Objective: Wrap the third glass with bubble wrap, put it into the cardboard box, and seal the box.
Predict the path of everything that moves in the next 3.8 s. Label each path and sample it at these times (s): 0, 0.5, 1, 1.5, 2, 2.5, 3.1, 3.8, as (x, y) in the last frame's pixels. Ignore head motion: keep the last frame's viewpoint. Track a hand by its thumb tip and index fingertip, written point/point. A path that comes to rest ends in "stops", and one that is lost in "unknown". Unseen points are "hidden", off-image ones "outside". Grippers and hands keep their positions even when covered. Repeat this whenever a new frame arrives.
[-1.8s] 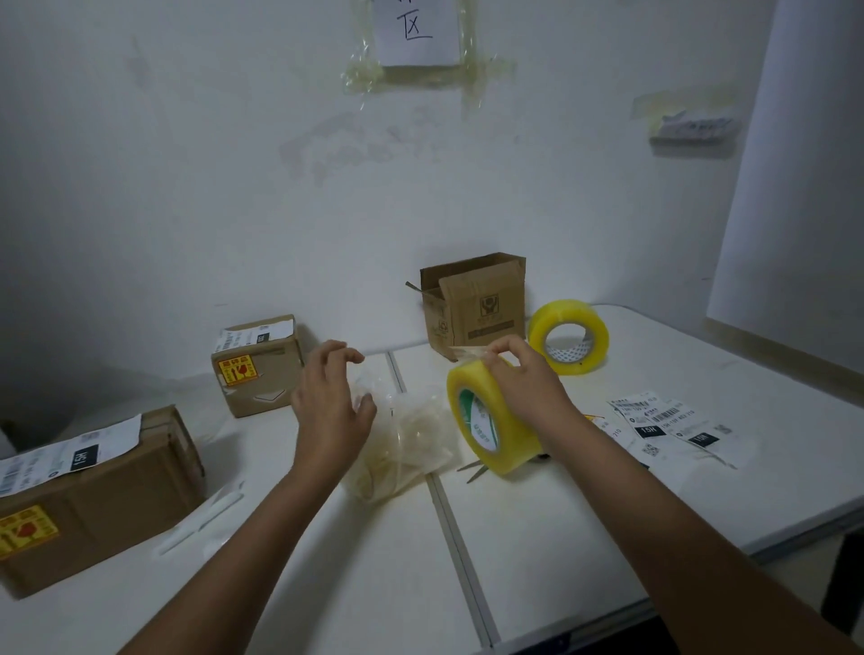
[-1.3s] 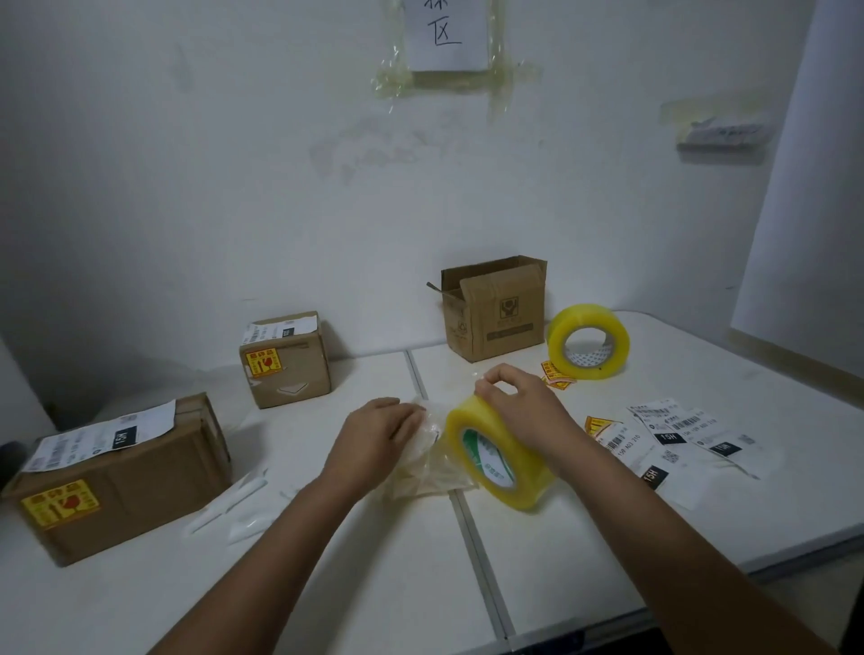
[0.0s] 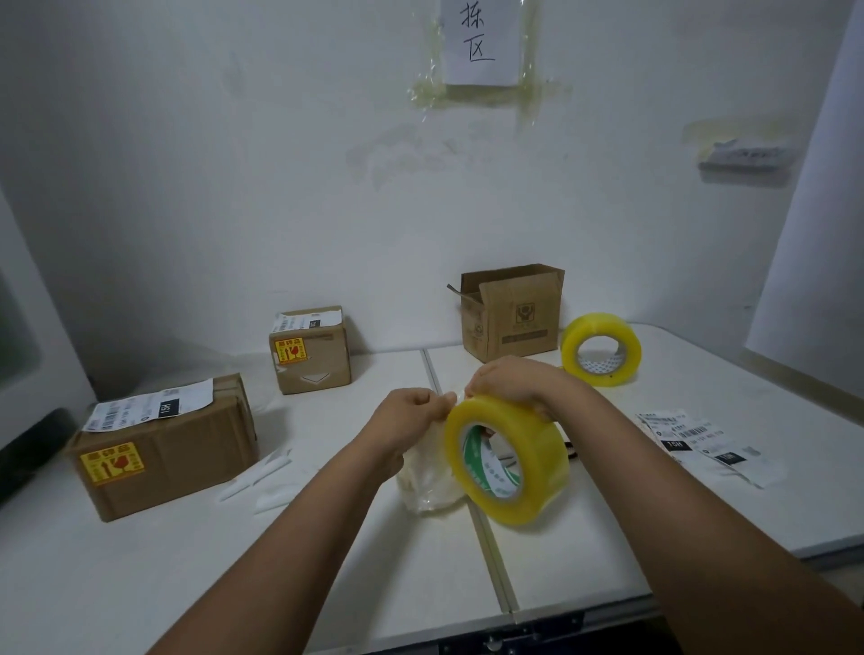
yellow tape roll with green core: (505, 459) (485, 416) (498, 442) (494, 438) (473, 412) (447, 377) (463, 445) (461, 447)
bubble-wrapped glass: (431, 473) (436, 474) (436, 488) (437, 488) (437, 476) (437, 454) (408, 434) (405, 426)
left hand: (458, 388)/(452, 421) (416, 398)/(418, 416) (427, 415)/(402, 408) (404, 410)/(421, 416) (449, 474)/(432, 411) (428, 435)/(415, 406) (413, 409)/(404, 388) (421, 399)/(400, 393)
right hand: (472, 391)/(469, 393) (455, 362)/(478, 357) (464, 380)/(483, 378) (460, 377)/(482, 379) (447, 333)/(462, 366) (461, 328)/(453, 348) (462, 386)/(458, 416) (452, 400)/(453, 428)

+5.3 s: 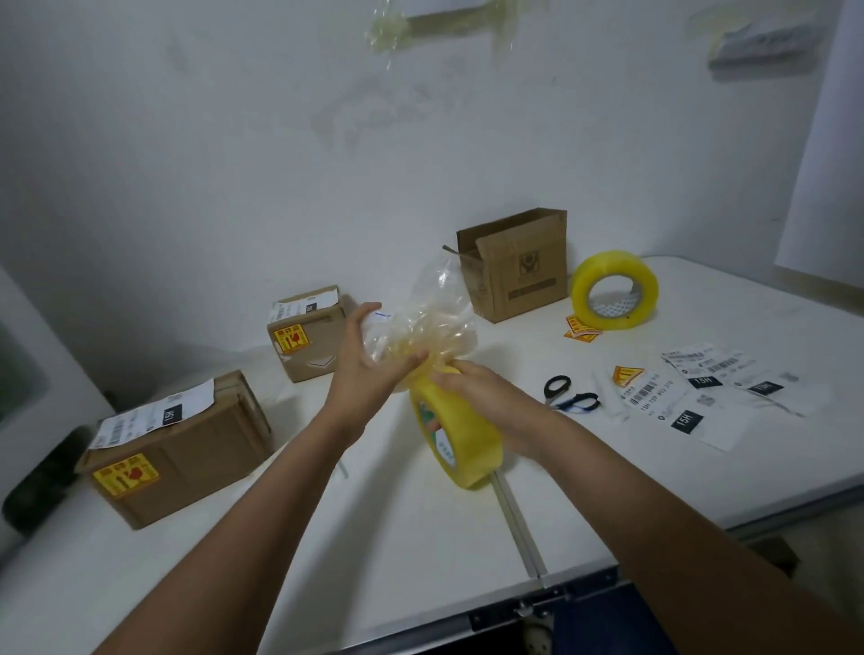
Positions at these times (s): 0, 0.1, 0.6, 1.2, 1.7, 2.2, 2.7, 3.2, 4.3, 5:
yellow tape roll with green core: (454, 427) (452, 424) (454, 414) (446, 413) (446, 413) (446, 413) (446, 413) (446, 413) (444, 411) (447, 405)
bubble-wrapped glass: (421, 334) (417, 330) (417, 286) (420, 288) (419, 285) (424, 291) (430, 289) (417, 287) (401, 401) (401, 401)
black-handled scissors: (562, 398) (562, 398) (562, 398) (542, 407) (530, 375) (512, 344) (492, 345) (495, 346) (495, 351) (527, 365)
left hand: (429, 352)/(384, 304) (421, 346)/(376, 305) (423, 300)/(376, 249) (419, 304)/(379, 252) (420, 303)/(380, 248) (426, 304)/(385, 248) (429, 304)/(391, 244) (417, 287)/(374, 254) (438, 352)/(440, 355) (439, 338)/(444, 342)
right hand: (430, 369)/(423, 374) (437, 388)/(428, 375) (438, 367)/(431, 384) (563, 398)/(539, 388) (531, 383)/(529, 371) (512, 367)/(504, 353) (485, 365)/(478, 356) (490, 366)/(484, 358) (492, 366)/(483, 363) (536, 370)/(538, 368)

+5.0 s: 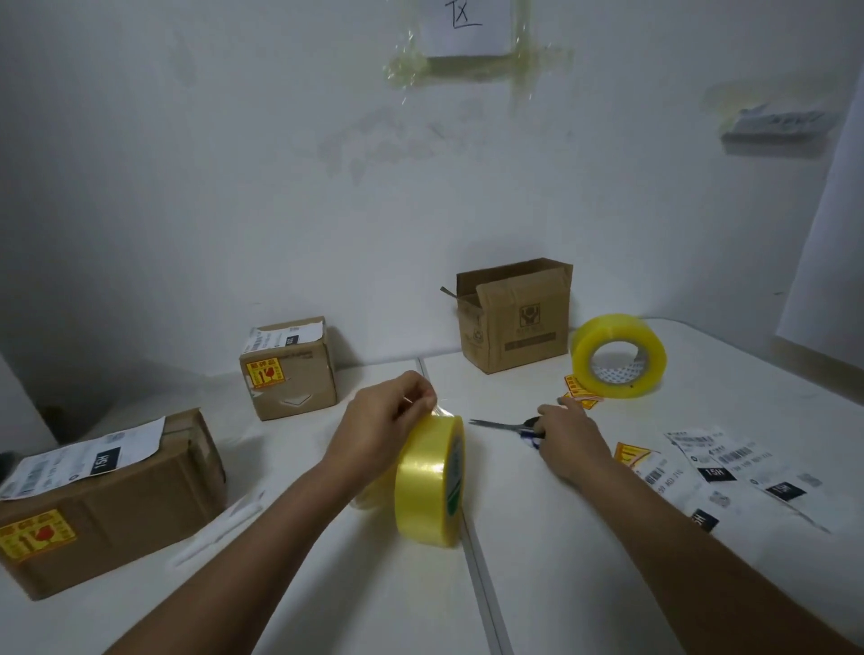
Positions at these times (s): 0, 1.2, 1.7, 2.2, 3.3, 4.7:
yellow tape roll with green core: (429, 479) (528, 445) stops
bubble-wrapped glass: (374, 492) (374, 492) (389, 462) (383, 417) (569, 299) (332, 339)
cardboard box with printed logo: (514, 315) (514, 315) (514, 315) (514, 315) (502, 319) (390, 459)
left hand: (427, 399)/(433, 405) (477, 471)/(459, 450) (392, 443)/(370, 405) (402, 435)/(367, 390) (487, 300)/(482, 301) (286, 399)/(296, 439)
right hand: (531, 438)/(533, 433) (518, 374)/(522, 384) (506, 370)/(508, 375) (439, 348)/(454, 332) (577, 277)/(585, 294) (318, 327)/(368, 282)

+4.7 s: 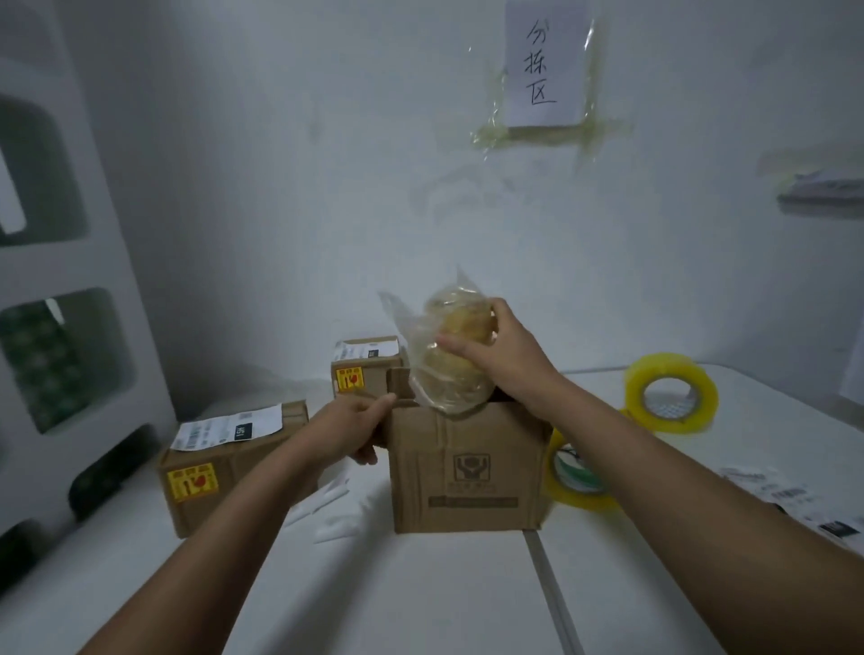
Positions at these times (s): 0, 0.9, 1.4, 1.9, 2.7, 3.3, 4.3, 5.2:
bubble-wrapped glass: (450, 346) (445, 435) hidden hidden (487, 426) stops
cardboard box with printed logo: (467, 456) (473, 481) (468, 478) (463, 476) (465, 452) stops
clear bubble wrap sheet: (250, 392) (250, 392) (250, 392) (250, 392) (250, 392) (290, 404) (357, 322) (524, 339)
left hand: (395, 393)/(397, 428) (420, 472)/(396, 402) (416, 468)/(401, 404) (337, 401)/(329, 429) (321, 437)/(325, 413) (297, 440)/(298, 440) (375, 256)/(383, 264) (475, 381)/(450, 292)
right hand: (436, 336)/(466, 306) (461, 458)/(436, 415) (459, 443)/(444, 462) (463, 408)/(490, 431) (383, 398)/(397, 388) (406, 394)/(415, 385) (412, 350)/(474, 288) (549, 343)/(528, 319)

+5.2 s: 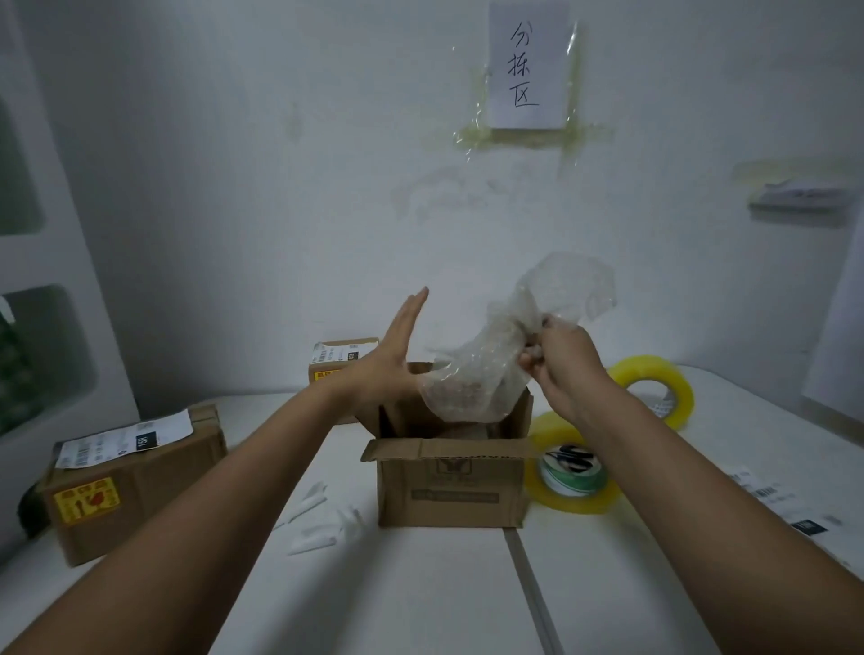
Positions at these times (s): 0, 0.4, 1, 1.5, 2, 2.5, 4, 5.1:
clear bubble wrap sheet: (510, 344) (508, 314) (444, 400) (448, 407) (453, 425) (469, 424) (443, 421) (443, 421)
left hand: (458, 385)/(433, 293) (413, 331)/(428, 320) (383, 394)/(396, 399) (407, 418)/(404, 403) (421, 413)/(397, 439) (489, 433)/(476, 430) (406, 386)/(400, 369) (432, 421)/(426, 373)
right hand: (532, 346)/(512, 322) (539, 329)/(533, 299) (494, 390)/(495, 392) (493, 393)/(490, 384) (469, 404)/(499, 428) (486, 407)/(479, 413) (484, 422)/(464, 428) (493, 354)/(508, 349)

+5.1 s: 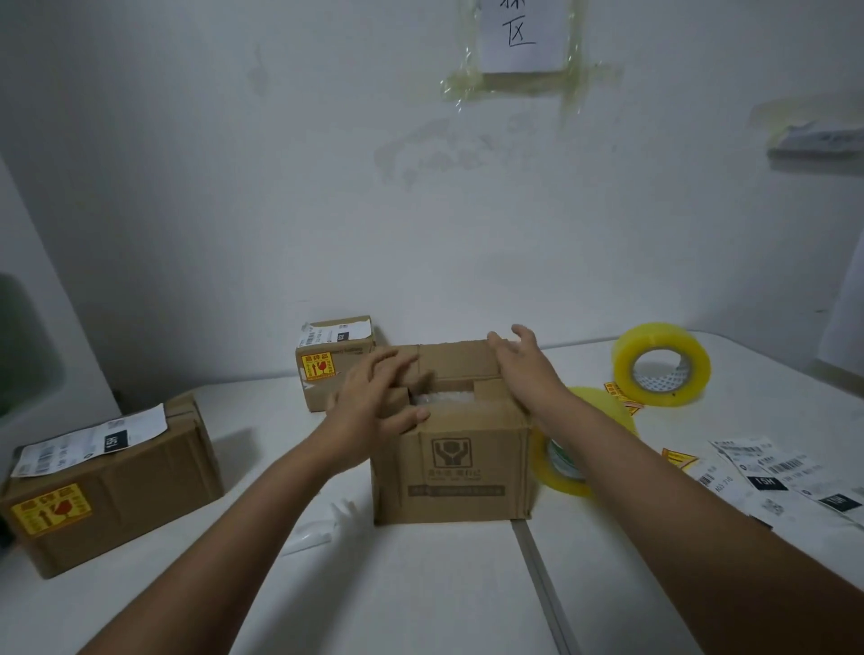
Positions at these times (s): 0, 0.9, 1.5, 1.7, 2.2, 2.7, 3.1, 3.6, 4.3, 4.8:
yellow tape roll with green core: (581, 443) (581, 443) (581, 443) (593, 445) (637, 401) (489, 335) (486, 357) (470, 362) (469, 373) (442, 361)
cardboard box with printed logo: (451, 443) (452, 457) stops
left hand: (428, 407)/(420, 353) (466, 421)/(461, 380) (487, 424)/(474, 379) (487, 422)/(473, 379) (485, 413)/(490, 381) (481, 403)/(467, 428) (435, 373)/(451, 378) (410, 340)/(419, 357) (428, 364)/(427, 369) (374, 308)/(381, 327)
right hand: (494, 330)/(510, 323) (497, 376)/(488, 381) (516, 375)/(500, 372) (522, 399)/(554, 396) (546, 367)/(566, 368) (512, 286)/(501, 307) (524, 303)/(510, 320) (505, 294)/(499, 320) (443, 266)/(465, 290) (420, 297)/(438, 307)

